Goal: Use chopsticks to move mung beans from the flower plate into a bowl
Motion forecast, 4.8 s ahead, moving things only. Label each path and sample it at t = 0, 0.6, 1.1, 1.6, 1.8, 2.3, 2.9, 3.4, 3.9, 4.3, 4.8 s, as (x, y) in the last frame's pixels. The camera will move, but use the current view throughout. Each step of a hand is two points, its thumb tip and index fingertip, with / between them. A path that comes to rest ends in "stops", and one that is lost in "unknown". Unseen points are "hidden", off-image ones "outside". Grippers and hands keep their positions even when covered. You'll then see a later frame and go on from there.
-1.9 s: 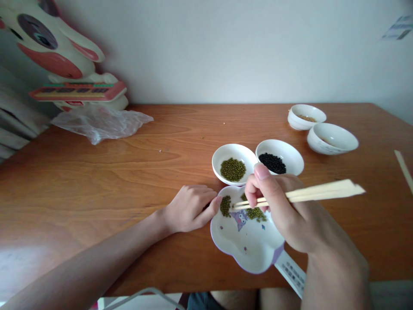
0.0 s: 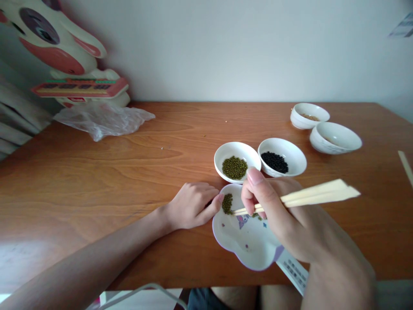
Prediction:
pair of wooden chopsticks: (288, 200) (287, 201) (310, 202) (293, 197) (293, 197) (313, 187) (310, 197) (296, 196) (293, 195) (294, 194) (290, 193)
right hand: (248, 175)/(255, 212) (245, 175)/(256, 213) (263, 170)/(269, 214) (258, 169)/(266, 213) (257, 167)/(264, 211) (373, 139)/(289, 187) (269, 165)/(266, 206) (257, 168)/(259, 204) stops

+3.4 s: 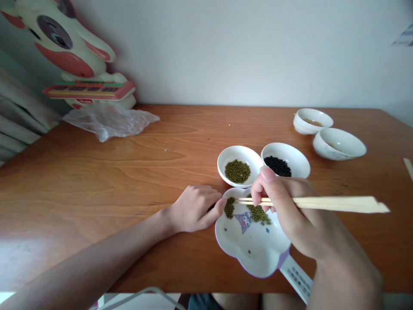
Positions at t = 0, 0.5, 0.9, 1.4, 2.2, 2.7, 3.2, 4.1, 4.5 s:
pair of wooden chopsticks: (301, 202) (298, 201) (299, 201) (295, 199) (297, 200) (299, 200) (322, 188) (297, 201) (294, 199)
right hand: (262, 174)/(263, 209) (261, 173)/(262, 207) (263, 172)/(261, 207) (261, 171)/(260, 207) (262, 170)/(262, 210) (263, 171)/(261, 211) (376, 146)/(293, 185) (263, 173)/(260, 209) (261, 172)/(259, 209)

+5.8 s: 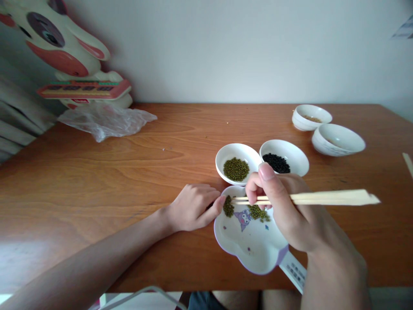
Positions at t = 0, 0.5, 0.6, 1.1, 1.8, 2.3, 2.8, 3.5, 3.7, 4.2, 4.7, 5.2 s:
pair of wooden chopsticks: (296, 199) (294, 198) (294, 199) (295, 197) (322, 188) (312, 209) (300, 200) (300, 197) (310, 204) (314, 199) (301, 191) (313, 192)
right hand: (261, 170)/(261, 209) (257, 170)/(258, 208) (257, 170)/(258, 209) (258, 170)/(258, 208) (366, 142)/(292, 188) (319, 165)/(287, 214) (260, 172)/(261, 206) (261, 171)/(261, 205) (324, 162)/(282, 206) (342, 154)/(289, 205) (268, 164)/(264, 202) (275, 162)/(270, 201)

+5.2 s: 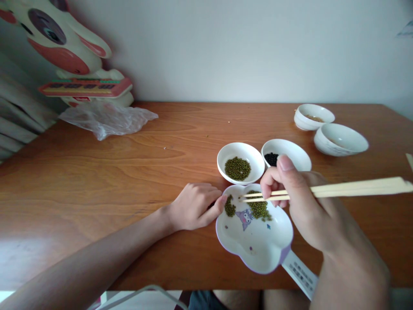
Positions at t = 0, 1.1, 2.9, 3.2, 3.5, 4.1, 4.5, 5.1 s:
pair of wooden chopsticks: (318, 191) (309, 192) hidden (332, 245) (331, 239) (343, 245) (345, 246) (342, 257)
left hand: (226, 201)/(214, 210) (226, 201)/(215, 210) (224, 201)/(214, 211) (223, 201)/(214, 211) (224, 201)/(213, 211) (225, 191)/(213, 203) (228, 192)/(216, 202) (227, 195)/(214, 205)

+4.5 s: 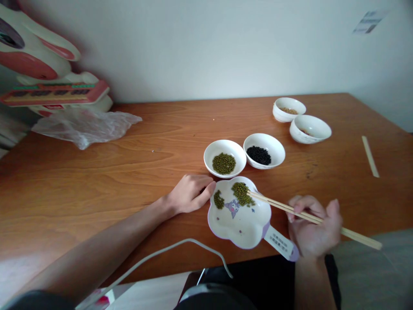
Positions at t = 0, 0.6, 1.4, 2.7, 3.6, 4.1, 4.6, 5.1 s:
pair of wooden chopsticks: (307, 216) (304, 225) (290, 232) (268, 225) (268, 225) (278, 233) (269, 227) (273, 231)
right hand: (341, 203)/(298, 216) (341, 218)/(298, 225) (347, 231)/(292, 241) (294, 214)/(261, 225) (290, 211)/(258, 224) (316, 230)/(269, 235) (300, 218)/(258, 225) (307, 227)/(263, 234)

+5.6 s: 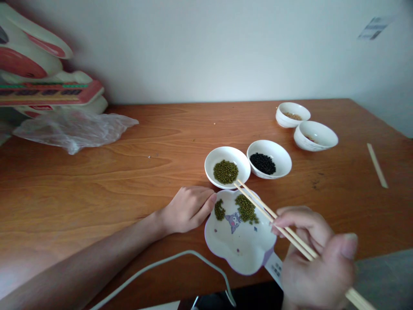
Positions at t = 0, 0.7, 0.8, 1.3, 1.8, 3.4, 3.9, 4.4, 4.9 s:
pair of wooden chopsticks: (290, 235) (281, 244) (280, 243) (281, 245) (283, 248) hidden (272, 270) (270, 270) (267, 272)
right hand: (357, 239)/(279, 231) (314, 235)/(265, 240) (316, 235)/(265, 241) (311, 233)/(264, 240) (320, 240)/(266, 245) unknown

